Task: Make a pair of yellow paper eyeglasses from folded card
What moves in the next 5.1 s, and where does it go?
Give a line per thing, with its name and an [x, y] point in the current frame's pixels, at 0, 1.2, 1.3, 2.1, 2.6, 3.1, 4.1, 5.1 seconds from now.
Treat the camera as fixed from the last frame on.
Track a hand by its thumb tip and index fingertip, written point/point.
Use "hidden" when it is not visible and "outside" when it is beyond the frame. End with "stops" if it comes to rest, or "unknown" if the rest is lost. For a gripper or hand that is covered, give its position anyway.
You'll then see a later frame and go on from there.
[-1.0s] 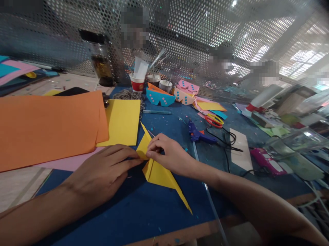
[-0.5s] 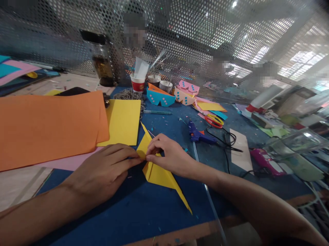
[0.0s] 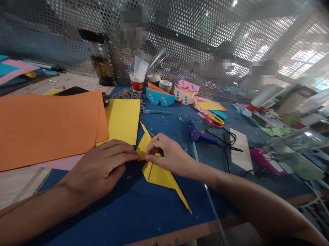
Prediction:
right hand: [144, 158]/[147, 158] [145, 158]/[147, 158] [145, 158]/[147, 158] [145, 158]/[147, 158] [146, 157]/[147, 158] [145, 157]/[147, 157] [146, 158]/[146, 156] [160, 146]/[150, 148]

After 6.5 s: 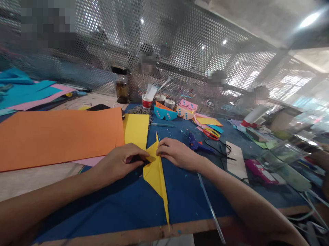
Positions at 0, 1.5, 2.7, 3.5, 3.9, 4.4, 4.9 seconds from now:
yellow folded paper eyeglasses: [156, 161] [155, 143] [155, 144] [153, 144] [154, 143] [154, 143] [151, 150]
left hand: [144, 160]/[149, 158] [144, 152]/[147, 145] [147, 157]/[143, 153] [147, 156]/[149, 147] [147, 157]/[149, 148] [148, 157]/[149, 150] [144, 151]/[147, 146]
right hand: [161, 155]/[156, 155] [164, 141]/[161, 141] [164, 142]/[161, 143] [163, 142]/[160, 144] [163, 142]/[160, 143] [162, 143]/[160, 144] [167, 143]/[160, 144]

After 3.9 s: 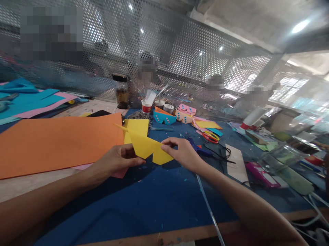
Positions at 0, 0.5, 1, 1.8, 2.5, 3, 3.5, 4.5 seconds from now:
yellow folded paper eyeglasses: [153, 148] [152, 148] [150, 154] [158, 165] [164, 164] [153, 167] [149, 164] [151, 163]
left hand: [146, 162]/[148, 153] [147, 161]/[148, 154] [143, 156]/[146, 151] [146, 163]/[145, 164] [140, 158]/[146, 150] [136, 152]/[135, 151] [134, 158]/[137, 162] [138, 169]/[145, 175]
right hand: [162, 146]/[159, 147] [161, 147]/[159, 148] [165, 147]/[159, 149] [163, 156]/[158, 158] [160, 156]/[157, 151] [157, 153]/[154, 154] [154, 170]/[157, 172] [158, 170]/[159, 172]

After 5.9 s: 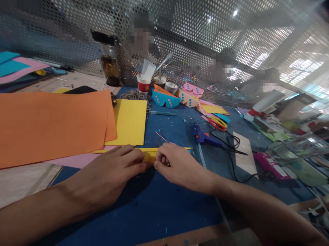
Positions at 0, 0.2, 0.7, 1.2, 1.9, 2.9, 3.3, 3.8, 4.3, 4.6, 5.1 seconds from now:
right hand: [158, 162]/[161, 165] [158, 162]/[161, 164] [159, 162]/[161, 164] [157, 163]/[160, 165] [159, 164]/[159, 164] [158, 164]/[158, 163] [156, 165]/[158, 163] [161, 161]/[158, 161] [159, 162]/[157, 163] [163, 166]/[155, 171] [167, 169]/[157, 172]

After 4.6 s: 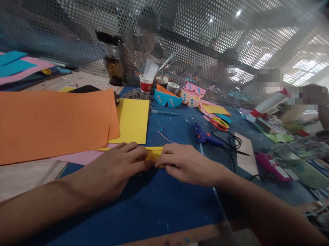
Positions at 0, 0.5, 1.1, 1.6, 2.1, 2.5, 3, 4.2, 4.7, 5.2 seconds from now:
yellow folded paper eyeglasses: [155, 154] [155, 155] [155, 154] [154, 154] [155, 155] [152, 154] [169, 119] [167, 135] [163, 134] [161, 134]
left hand: [133, 165]/[152, 169] [133, 165]/[154, 168] [133, 163]/[152, 167] [133, 163]/[153, 167] [134, 163]/[154, 166] [131, 158]/[153, 157] [139, 153]/[145, 151] [131, 126]/[130, 137] [130, 124]/[129, 116] [139, 138]/[137, 135]
right hand: [165, 164]/[156, 170] [168, 168]/[159, 171] [168, 167]/[156, 168] [168, 170]/[162, 173] [173, 153]/[165, 154] [171, 149]/[174, 149] [188, 127]/[175, 127] [185, 123]/[183, 129] [182, 126]/[179, 131] [181, 127]/[177, 131]

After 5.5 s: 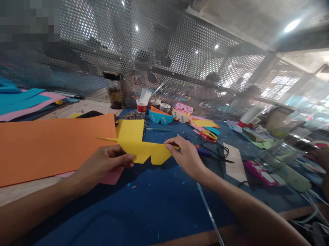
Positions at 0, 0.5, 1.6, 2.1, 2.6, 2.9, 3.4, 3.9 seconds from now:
yellow folded paper eyeglasses: [150, 150] [146, 143] [150, 147] stops
left hand: [137, 156]/[133, 157] [131, 148]/[127, 151] [133, 153]/[131, 153] [132, 151]/[129, 154] [134, 154]/[131, 152] [134, 153]/[129, 154] stops
right hand: [168, 145]/[165, 145] [164, 146]/[168, 150] [152, 159]/[153, 156] [153, 159]/[153, 154] [153, 158]/[153, 154] [153, 159]/[153, 153] [154, 162]/[152, 152] [154, 162]/[152, 152]

